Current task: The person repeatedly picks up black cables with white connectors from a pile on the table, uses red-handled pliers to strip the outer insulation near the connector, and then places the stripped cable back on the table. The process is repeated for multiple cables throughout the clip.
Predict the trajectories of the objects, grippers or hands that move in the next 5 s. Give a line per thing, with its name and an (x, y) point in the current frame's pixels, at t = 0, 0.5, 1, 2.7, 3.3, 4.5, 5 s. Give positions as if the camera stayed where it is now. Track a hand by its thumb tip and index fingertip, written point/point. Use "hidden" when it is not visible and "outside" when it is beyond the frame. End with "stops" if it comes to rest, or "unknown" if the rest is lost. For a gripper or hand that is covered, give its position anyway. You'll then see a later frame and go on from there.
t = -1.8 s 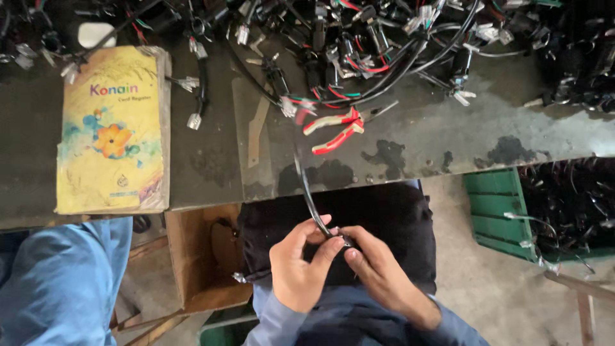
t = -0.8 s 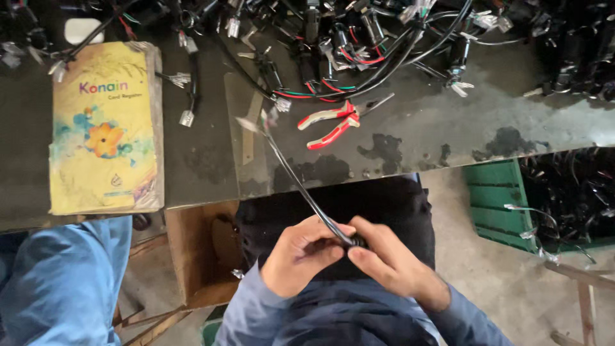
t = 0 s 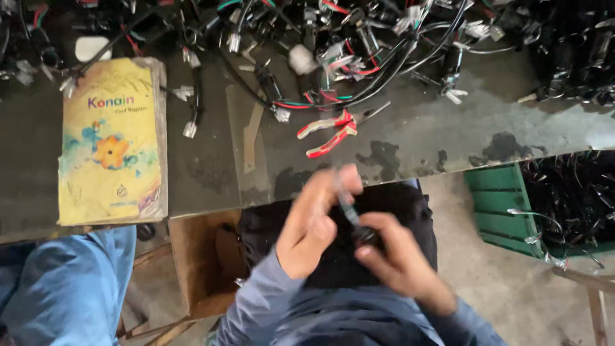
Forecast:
red-handled pliers: (343, 125) (334, 214) (347, 235) (326, 233) (341, 121) stops
black cable with switch and white connectors: (340, 187) (378, 173) (312, 186) hidden hidden hidden hidden
black cable with switch and white connectors: hidden hidden hidden hidden hidden (359, 37) (369, 225)
left hand: (327, 218)/(338, 182) (348, 229)/(339, 215) (350, 250)/(343, 237) (327, 231)/(320, 221) outside (334, 38)/(340, 16) (351, 242)/(352, 243)
right hand: (360, 249)/(361, 220) (386, 235)/(385, 212) (364, 245)/(354, 211) (498, 176)/(503, 161) outside/(233, 332) (307, 299)/(314, 301) (401, 220)/(370, 212)

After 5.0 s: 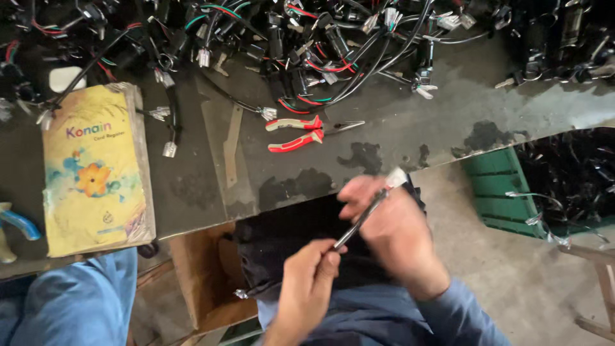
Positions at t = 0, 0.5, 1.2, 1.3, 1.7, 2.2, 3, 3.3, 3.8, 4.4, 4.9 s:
red-handled pliers: (312, 131) (312, 131) (312, 131) (312, 131) (312, 131) (312, 131) (320, 158) (330, 275) (324, 256) (329, 252) (337, 266)
black cable with switch and white connectors: (354, 229) (323, 211) (279, 207) (283, 209) (288, 205) (266, 223) (366, 162) (317, 204) (298, 198) (298, 194) (288, 255)
left hand: (336, 248)/(339, 249) (319, 244)/(332, 254) (315, 245)/(305, 229) (321, 247)/(310, 229) (325, 253)/(312, 235) (331, 253)/(333, 238) (322, 175)/(313, 159) (342, 274)/(335, 263) (332, 266)/(322, 253) (336, 262)/(326, 245) (348, 258)/(339, 247)
right hand: (376, 222)/(350, 217) (348, 252)/(343, 224) (332, 255)/(331, 230) (331, 258)/(331, 232) (328, 267)/(327, 241) (334, 256)/(338, 236) (370, 217)/(372, 197) (363, 262)/(352, 230) (342, 245)/(336, 221) (347, 238)/(349, 217) (367, 295)/(360, 273)

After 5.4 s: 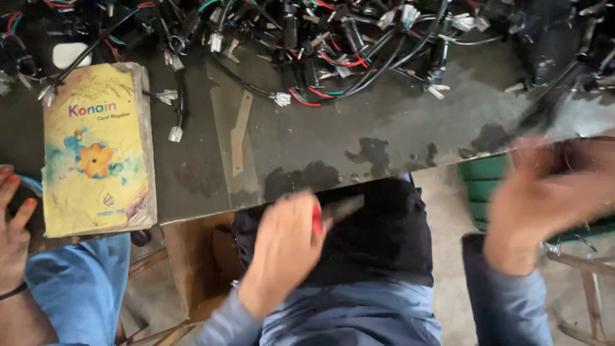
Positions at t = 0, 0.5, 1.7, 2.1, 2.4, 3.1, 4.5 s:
red-handled pliers: (320, 218) (321, 125) (321, 125) (321, 125) (321, 125) (321, 125) (336, 251)
black cable with switch and white connectors: hidden (381, 30) (243, 249) (284, 198) (298, 196) (279, 218) (301, 203)
left hand: (325, 224)/(312, 217) (362, 46)/(367, 23) (269, 256)/(290, 260) (316, 240)/(306, 213) (322, 248)/(315, 228) (344, 256)/(345, 236) (342, 259)/(333, 246)
right hand: (498, 161)/(527, 147) (379, 234)/(391, 213) (330, 265)/(334, 242) (337, 255)/(338, 232) (336, 260)/(332, 236) (340, 259)/(347, 240) (359, 265)/(344, 218)

